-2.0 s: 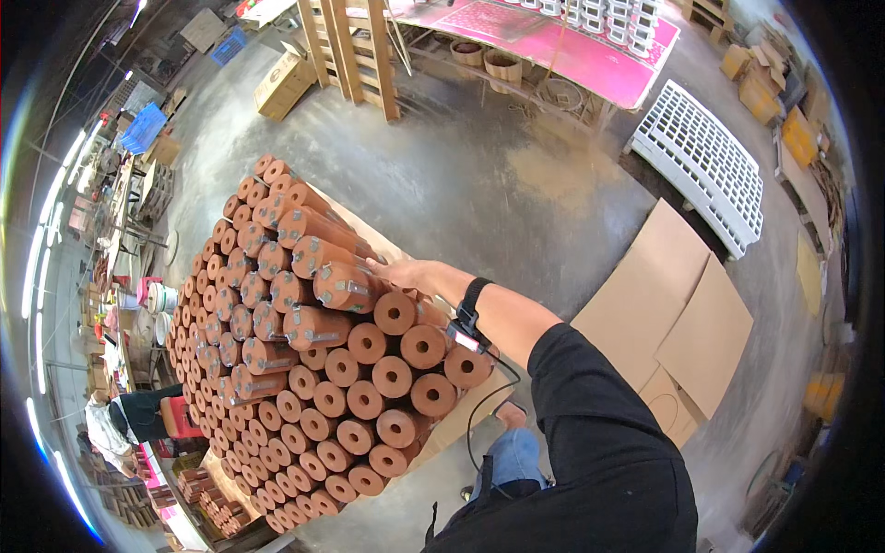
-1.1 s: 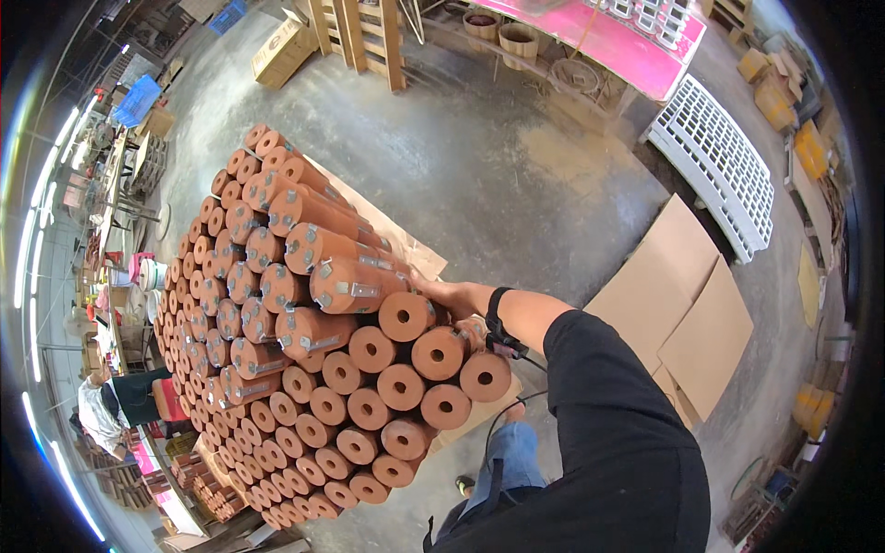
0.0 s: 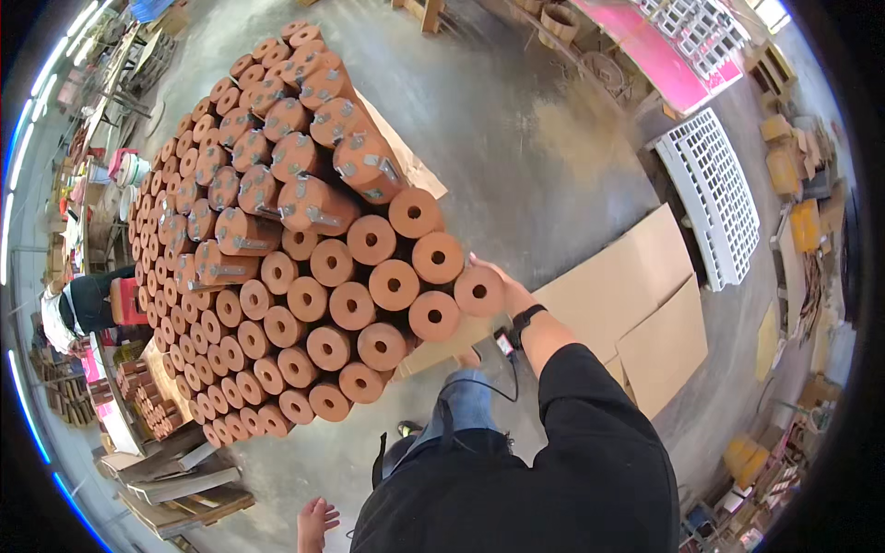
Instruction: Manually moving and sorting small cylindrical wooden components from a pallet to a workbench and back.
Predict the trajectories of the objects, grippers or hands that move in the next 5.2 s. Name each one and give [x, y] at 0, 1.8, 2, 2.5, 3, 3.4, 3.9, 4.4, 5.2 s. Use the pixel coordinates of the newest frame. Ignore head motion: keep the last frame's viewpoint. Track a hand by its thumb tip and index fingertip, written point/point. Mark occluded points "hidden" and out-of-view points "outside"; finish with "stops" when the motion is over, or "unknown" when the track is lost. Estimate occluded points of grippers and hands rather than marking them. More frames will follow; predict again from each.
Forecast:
left hand: [322, 502]/[321, 498] [361, 519]/[364, 514] [376, 540]/[379, 536] [341, 536]/[346, 534] [295, 535]/[301, 534] [233, 537]/[236, 537] [184, 484]/[180, 478] [179, 428]/[169, 412] [178, 428]/[170, 413]
right hand: [475, 251]/[461, 269] [483, 353]/[488, 350] [380, 403]/[392, 395] [286, 427]/[291, 416] [190, 441]/[185, 430] [173, 423]/[167, 406] [182, 418]/[176, 404] stops

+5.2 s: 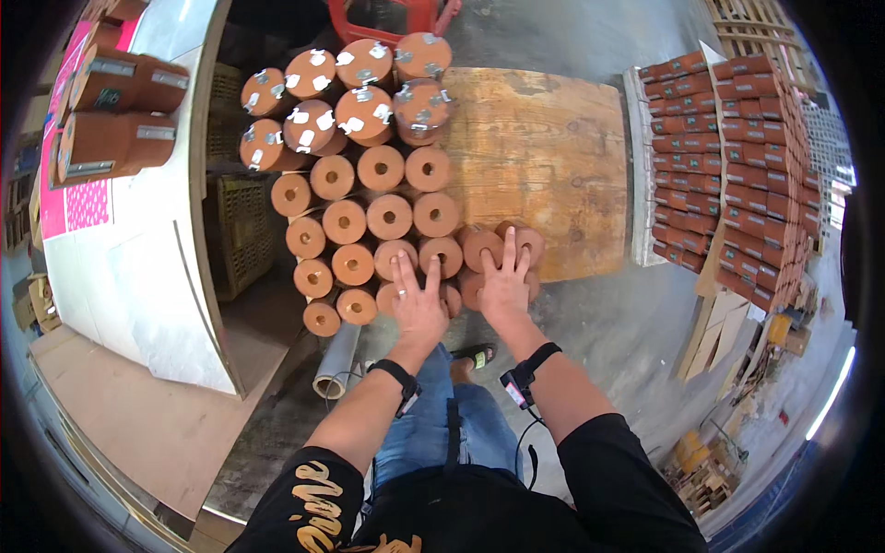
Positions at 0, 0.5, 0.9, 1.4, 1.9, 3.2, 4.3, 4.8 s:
bunch of brown hollow cylinders: [501, 265] [516, 266] [603, 371] [687, 444] [757, 411] [822, 256] [826, 264] [826, 264]
bunch of brown hollow cylinders: [419, 278] [417, 279] [458, 311] [650, 333] [731, 327] [770, 363] [818, 268] [810, 249]
left hand: [439, 300]/[437, 258] [423, 290]/[423, 259] [457, 324]/[459, 286] [642, 346]/[651, 300] [723, 337]/[731, 301] [754, 388]/[757, 380] [810, 273]/[813, 250] [802, 253]/[804, 233]
right hand: [490, 292]/[491, 253] [479, 272]/[478, 257] [566, 365]/[570, 345] [657, 435]/[672, 419] [735, 410]/[747, 392] [803, 246]/[802, 226] stops

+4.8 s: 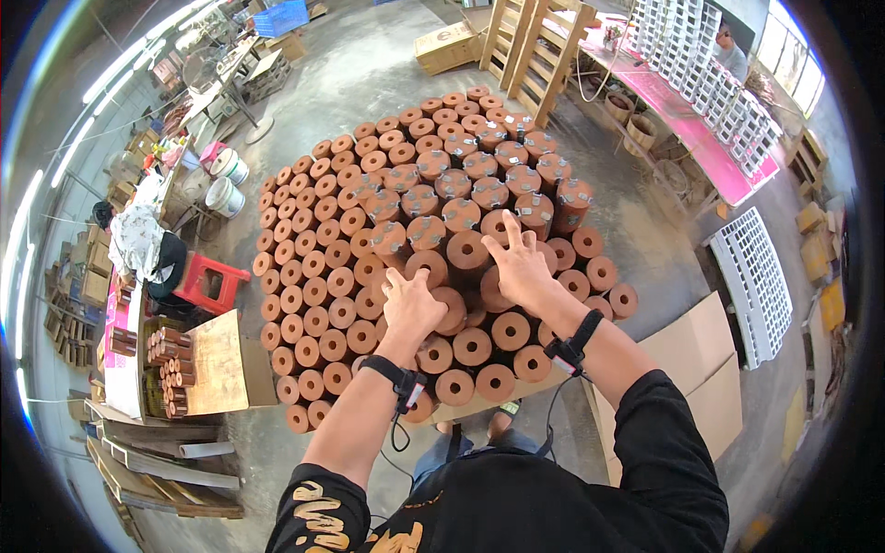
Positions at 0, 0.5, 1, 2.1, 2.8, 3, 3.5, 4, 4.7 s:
bunch of brown hollow cylinders: [498, 260] [496, 262] [500, 235] stops
brown hollow cylinder: hidden hidden [527, 258] [593, 229] [598, 224] stops
brown hollow cylinder: hidden hidden [494, 287] [494, 287] [561, 247] [560, 242] [567, 235] stops
brown hollow cylinder: hidden hidden [452, 307] [452, 307] [452, 307] [452, 307] [450, 305] [533, 256] [530, 251]
brown hollow cylinder: hidden hidden [403, 321] [397, 330] [399, 329] [398, 330] [402, 328] [409, 330] [488, 284]
left hand: [433, 308]/[422, 274] [446, 308]/[420, 267] [424, 343]/[379, 301] [417, 349]/[374, 306] [416, 353]/[374, 310] [412, 356]/[371, 314] [418, 352]/[379, 310] [422, 352]/[383, 311] [499, 312]/[467, 268]
right hand: [514, 274]/[488, 240] [501, 270]/[482, 235] [524, 285]/[530, 239] [584, 250]/[607, 210] [543, 266]/[565, 238] [546, 260]/[566, 233] [458, 336]/[450, 292] [524, 276]/[542, 247] [547, 307]/[565, 281]

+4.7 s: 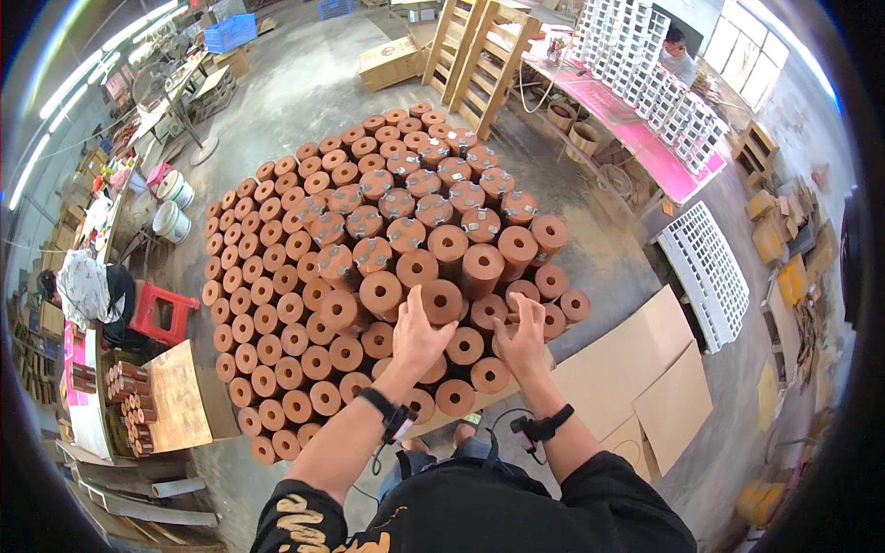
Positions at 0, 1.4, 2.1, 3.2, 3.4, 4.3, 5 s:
brown hollow cylinder: [548, 235] [524, 237] [523, 238] [543, 236] [543, 236] hidden hidden
brown hollow cylinder: [440, 301] [466, 270] [464, 270] [450, 296] [450, 296] hidden hidden
left hand: [453, 328]/[417, 286] [460, 296]/[469, 256] [457, 290]/[456, 263] [432, 385]/[411, 353] [392, 446]/[366, 419] outside [192, 552]/outside
right hand: [500, 319]/[517, 293] [511, 268]/[531, 233] [511, 270]/[533, 237] [566, 266]/[575, 238] [582, 288]/[588, 276] [230, 514]/[231, 507] [142, 442]/[135, 428]

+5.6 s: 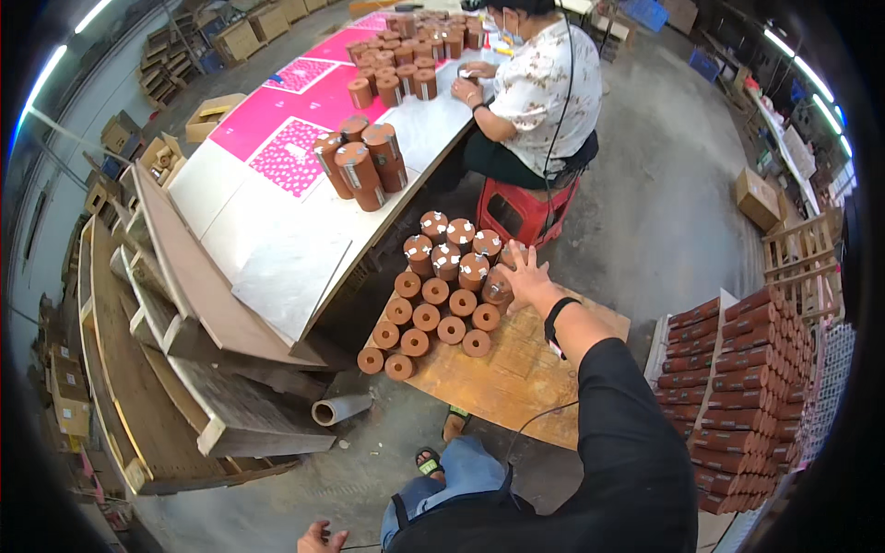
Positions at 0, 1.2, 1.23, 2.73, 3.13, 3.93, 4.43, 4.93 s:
pair of taped brown cylinders: [505, 274] [500, 280] [499, 280] outside outside outside outside outside
pair of taped brown cylinders: [480, 257] [475, 253] [474, 253] hidden hidden hidden outside outside
left hand: [341, 531]/[324, 521] [465, 288]/[497, 254] [465, 289]/[497, 255] [586, 498]/[616, 497] outside outside outside outside
right hand: [511, 312]/[498, 263] [502, 312]/[496, 274] [502, 311]/[496, 273] outside outside outside outside outside

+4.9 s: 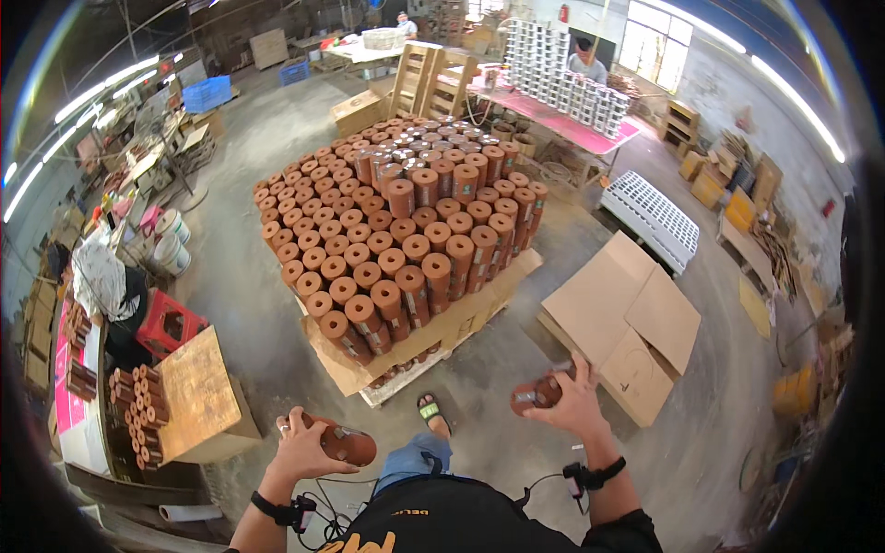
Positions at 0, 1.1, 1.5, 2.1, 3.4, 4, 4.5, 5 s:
pair of taped brown cylinders: [545, 391] [434, 219] [439, 223] [439, 223] [515, 184] [513, 187] [503, 172] hidden
pair of taped brown cylinders: [336, 441] [332, 410] [344, 366] [365, 380] [427, 209] [427, 209] [427, 209] hidden
left hand: [356, 472]/[332, 430] [357, 399]/[317, 388] [372, 355]/[332, 349] [396, 370]/[351, 377] [508, 195]/[503, 172] [508, 198]/[500, 179] [498, 220]/[477, 207] [455, 432]/[431, 447]
right hand: [529, 414]/[557, 382] [414, 224]/[432, 199] [407, 216]/[409, 186] [410, 208]/[404, 185] [520, 188]/[522, 164] [517, 199]/[517, 171] [541, 165]/[537, 151] [433, 368]/[418, 370]

